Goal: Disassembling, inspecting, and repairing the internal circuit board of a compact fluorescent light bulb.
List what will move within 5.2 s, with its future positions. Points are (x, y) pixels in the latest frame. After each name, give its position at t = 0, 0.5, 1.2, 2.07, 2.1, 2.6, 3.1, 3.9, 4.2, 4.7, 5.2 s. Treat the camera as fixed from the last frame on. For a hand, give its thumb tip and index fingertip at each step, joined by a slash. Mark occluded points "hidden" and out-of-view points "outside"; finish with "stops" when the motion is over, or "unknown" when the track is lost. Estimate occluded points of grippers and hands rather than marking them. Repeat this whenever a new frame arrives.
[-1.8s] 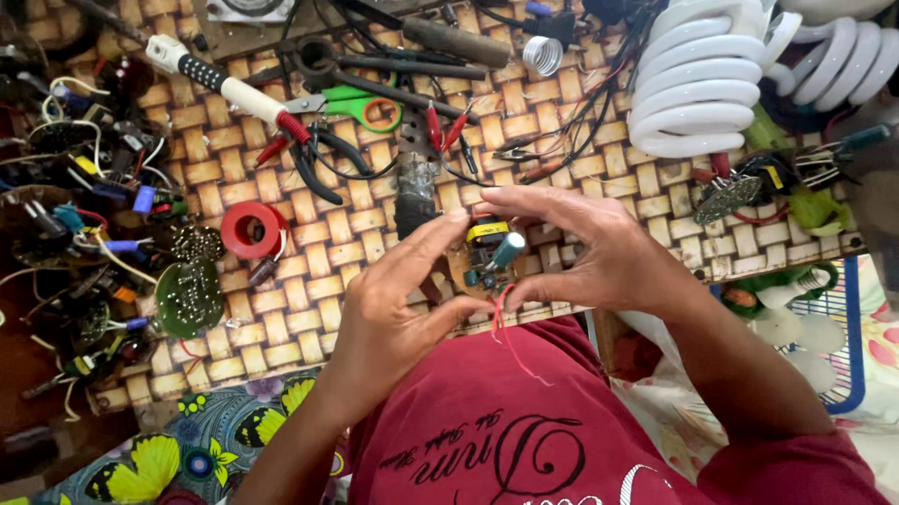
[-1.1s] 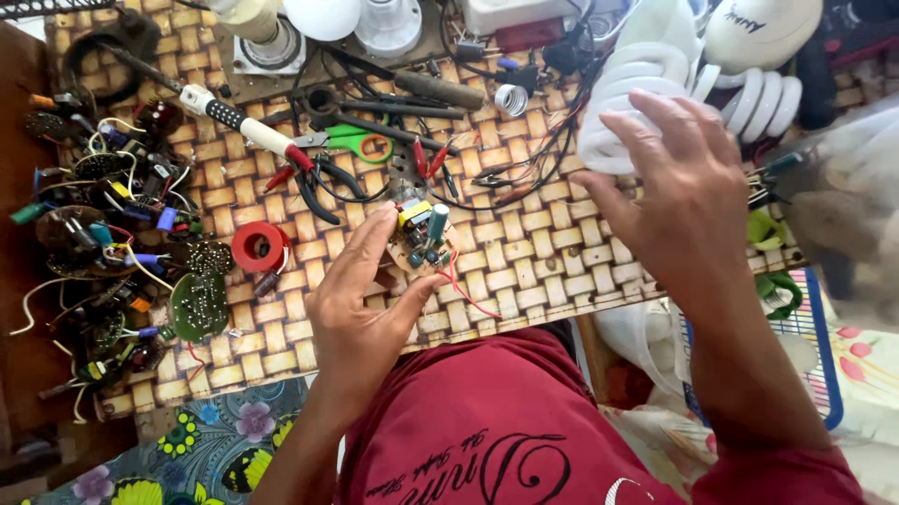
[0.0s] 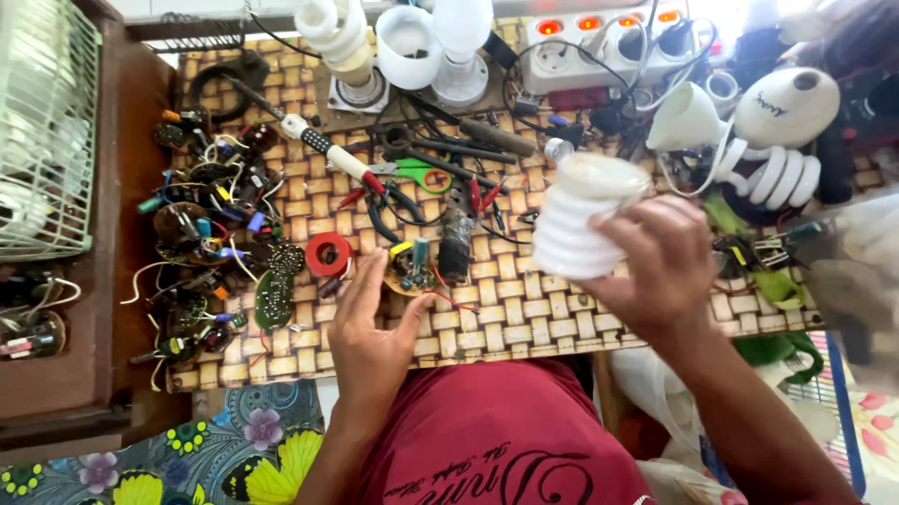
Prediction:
large white spiral bulb with open base: (587, 217) (487, 254) (427, 279) (295, 282) (295, 282) (293, 269) (290, 268) (300, 286) (332, 302) (398, 309) (426, 309)
black-handled needle-nose pliers: (388, 205) (388, 205) (388, 205) (388, 205) (388, 205) (388, 205) (381, 183) (365, 136) (422, 154) (514, 234) (538, 271)
left hand: (432, 299)/(382, 252) (388, 316)/(373, 274) (458, 306)/(395, 232) (340, 298)/(257, 250) (339, 298)/(258, 250) (346, 285)/(265, 236) (357, 276)/(253, 236) (379, 292)/(268, 263) (416, 319)/(300, 273) (463, 349)/(378, 264) (474, 349)/(420, 266)
right hand: (559, 263)/(607, 222) (500, 318)/(493, 278) (461, 338)/(463, 331) (367, 199)/(396, 187) (363, 208)/(396, 189) (377, 180)/(373, 165) (375, 197)/(388, 182) (366, 119)/(343, 129) (437, 209)/(401, 186) (519, 252)/(498, 213) (521, 280)/(553, 285)

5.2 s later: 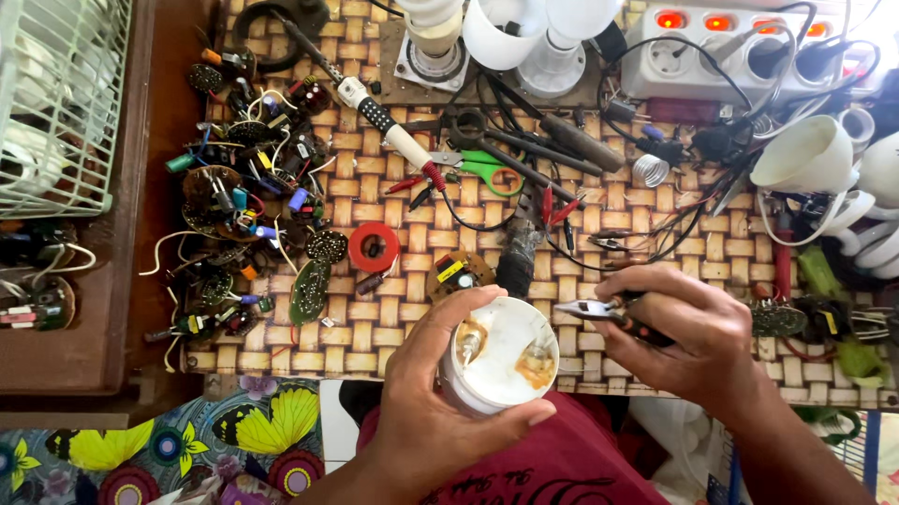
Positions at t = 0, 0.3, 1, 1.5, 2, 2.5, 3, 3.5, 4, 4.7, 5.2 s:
round circuit board with teal capacitor and red wires: (459, 276) (459, 276) (459, 276) (459, 276) (459, 276) (459, 276) (459, 276) (459, 276) (459, 276) (476, 271) (470, 225)
large white spiral bulb with open base: (500, 355) (501, 354) (505, 352) (507, 350) (503, 342) (497, 351) (455, 355) (418, 360) (357, 326) (349, 322) (415, 337)
black-handled needle-nose pliers: (618, 314) (602, 320) (601, 327) (603, 322) (606, 314) (607, 315) (565, 317) (661, 248) (637, 267) (602, 295) (602, 295)
left hand: (548, 408)/(493, 295) (549, 404)/(493, 294) (553, 402)/(499, 295) (554, 400)/(501, 292) (546, 388)/(496, 281) (522, 386)/(490, 280) (475, 384)/(450, 286) (446, 397)/(409, 296) (394, 365)/(330, 273) (381, 352)/(327, 267) (434, 355)/(409, 265)
right hand: (601, 325)/(634, 334) (591, 326)/(601, 322) (590, 331)/(612, 341) (591, 330)/(623, 338) (592, 320)/(616, 332) (584, 318)/(603, 328) (550, 321)/(567, 327) (634, 242)/(635, 257) (504, 319)/(524, 269) (474, 325)/(461, 236) (500, 236)/(445, 203)

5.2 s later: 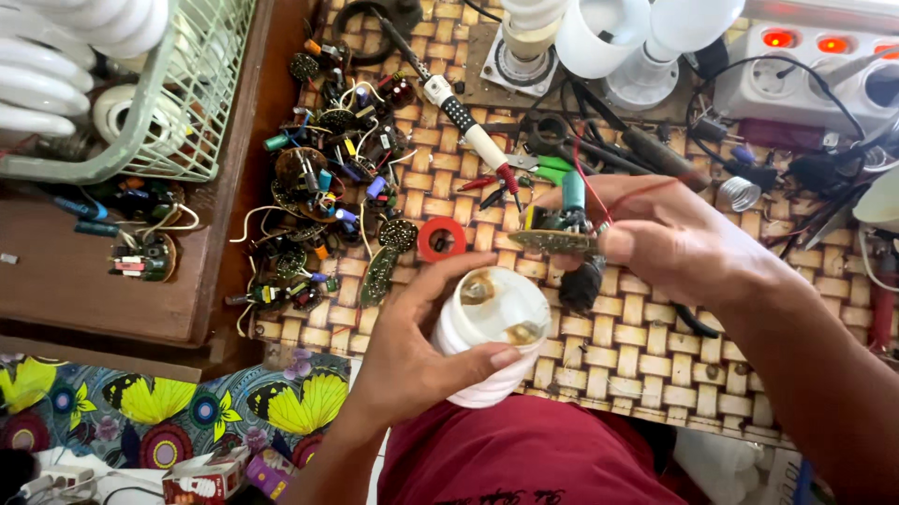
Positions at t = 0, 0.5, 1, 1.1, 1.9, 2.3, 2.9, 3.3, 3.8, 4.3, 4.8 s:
round circuit board with teal capacitor and red wires: (560, 229) (564, 229) (570, 225) (571, 228) (566, 235) (566, 225) (552, 247) (545, 253) (543, 255) (545, 258) (561, 233)
large white spiral bulb with open base: (492, 334) (523, 356) (529, 349) (533, 350) (523, 334) (509, 323) (508, 331) (506, 337) (504, 337) (504, 333) (510, 309)
left hand: (511, 354)/(491, 262) (538, 364)/(520, 287) (541, 359)/(520, 276) (545, 372)/(523, 270) (549, 359)/(513, 258) (541, 360)/(499, 256) (545, 385)/(490, 276) (544, 388)/(482, 286) (544, 388)/(480, 282) (541, 382)/(481, 279) (550, 347)/(490, 257)
right hand: (604, 241)/(536, 204) (609, 198)/(541, 242) (613, 183)/(543, 223) (611, 183)/(544, 224) (598, 223)/(530, 243) (602, 241)/(537, 205) (562, 304)/(529, 202) (555, 310)/(528, 211) (552, 312)/(526, 213) (551, 316)/(520, 213) (586, 274)/(528, 215)

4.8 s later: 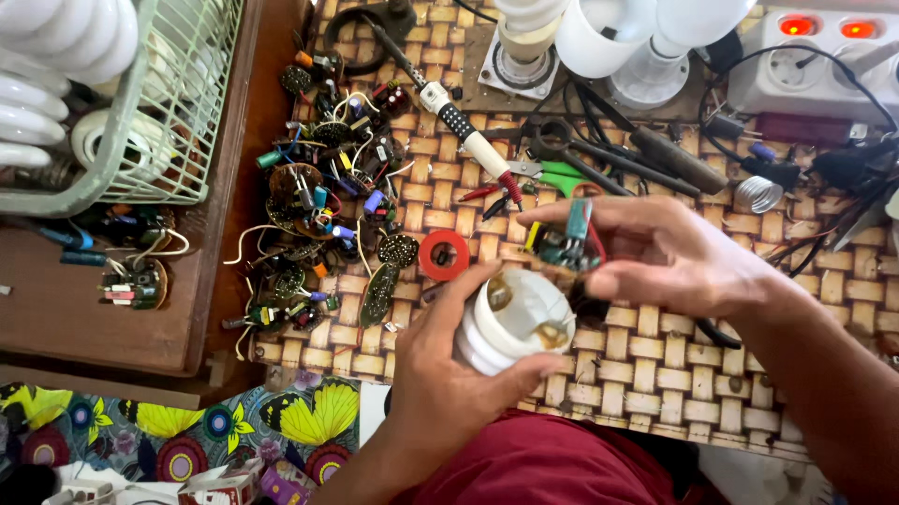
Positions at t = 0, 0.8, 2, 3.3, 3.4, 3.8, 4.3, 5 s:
round circuit board with teal capacitor and red wires: (565, 243) (574, 231) (571, 240) (547, 260) (547, 262) (547, 277) (550, 295) (549, 298)
large white spiral bulb with open base: (513, 325) (520, 322) (529, 340) (513, 322) (510, 322) (504, 314) (509, 330) (513, 324)
left hand: (557, 366)/(490, 270) (552, 330)/(520, 253) (542, 325)/(551, 276) (540, 329)/(513, 248) (541, 328)/(514, 246) (551, 352)/(505, 248) (569, 370)/(495, 265) (582, 368)/(501, 260)
right hand: (592, 287)/(529, 224) (611, 198)/(551, 243) (604, 218)/(571, 266) (575, 300)/(525, 225) (574, 310)/(522, 224) (570, 329)/(524, 229) (570, 348)/(519, 248) (588, 354)/(520, 253)

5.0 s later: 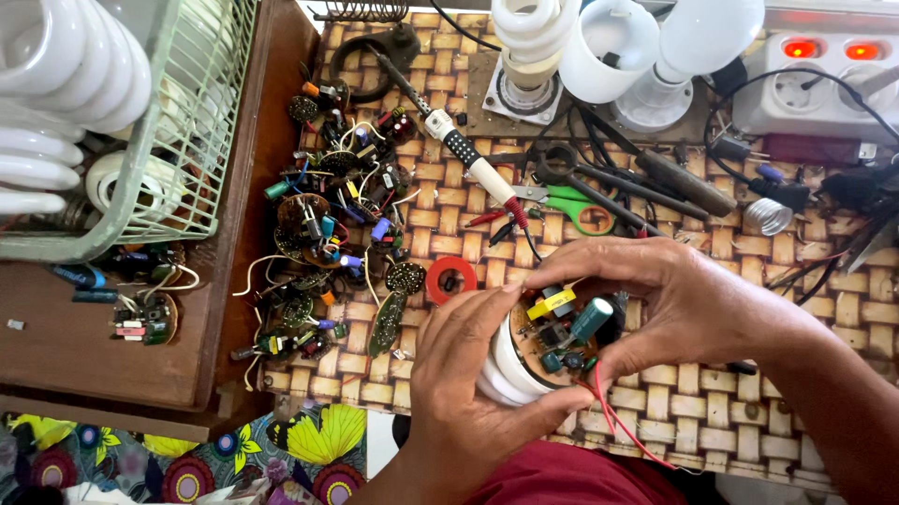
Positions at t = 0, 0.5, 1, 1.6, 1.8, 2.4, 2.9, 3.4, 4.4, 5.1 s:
round circuit board with teal capacitor and red wires: (559, 332) (562, 331) (558, 328) (487, 306) (492, 308) (485, 317) (496, 319) (495, 314) (497, 310) (495, 294)
large white spiral bulb with open base: (523, 359) (523, 358) (522, 354) (490, 378) (495, 388) (488, 381) (491, 373) (491, 368) (481, 350) (498, 359)
left hand: (594, 404)/(509, 294) (592, 377)/(509, 293) (582, 373)/(507, 290) (475, 350)/(475, 272) (464, 339)/(475, 275) (493, 363)/(463, 278) (512, 367)/(465, 272) (510, 361)/(460, 271) (528, 366)/(453, 265) (506, 338)/(461, 261)
right hand: (600, 391)/(528, 285) (607, 375)/(530, 283) (611, 379)/(530, 277) (586, 269)/(573, 269) (573, 303)/(549, 293) (570, 329)/(555, 306) (568, 317)/(566, 316) (561, 310)/(561, 313) (570, 295)/(562, 302) (577, 299)/(580, 304)

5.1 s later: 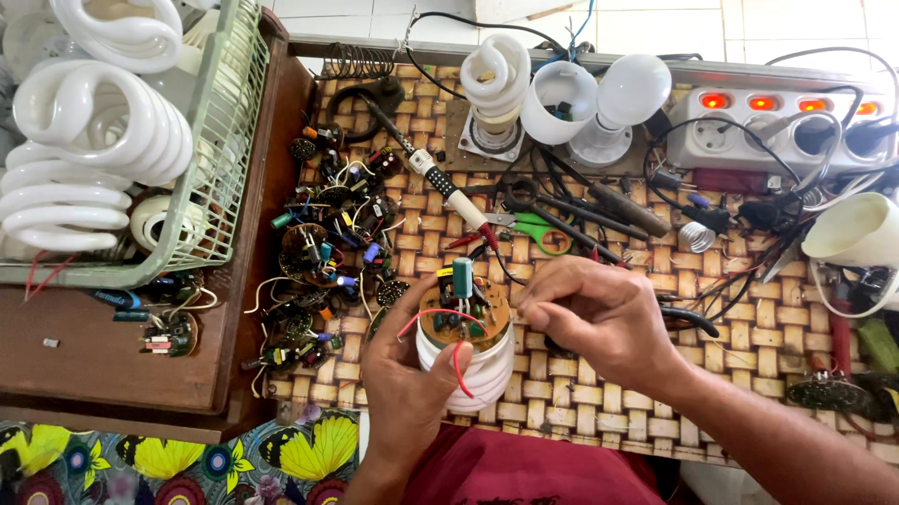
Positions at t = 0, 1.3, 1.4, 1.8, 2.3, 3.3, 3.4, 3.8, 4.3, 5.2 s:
round circuit board with teal capacitor and red wires: (464, 307) (477, 304) (477, 304) (482, 300) (487, 301) (470, 279) (472, 282) (480, 280) (477, 279) (499, 267)
large white spiral bulb with open base: (466, 361) (484, 373) (484, 373) (485, 369) (488, 369) (490, 360) (490, 361) (491, 363) (494, 360) (518, 347)
black-handled needle-nose pliers: (680, 314) (680, 314) (680, 314) (680, 314) (680, 314) (680, 314) (680, 314) (680, 314) (667, 310) (650, 305)
left hand: (471, 342)/(437, 280) (463, 335)/(456, 280) (464, 332)/(459, 280) (458, 319)/(453, 283) (467, 325)/(460, 280) (452, 299)/(479, 296) (454, 303)/(455, 322) (458, 299)/(471, 311) (458, 299)/(473, 303) (482, 290)/(490, 302)
right hand: (526, 310)/(530, 314) (518, 321)/(514, 297) (520, 320)/(516, 298) (520, 303)/(514, 290) (519, 309)/(515, 288) (522, 292)/(514, 291) (524, 294)/(517, 298) (520, 292)/(517, 294) (523, 285)/(510, 285) (655, 322)/(651, 292)

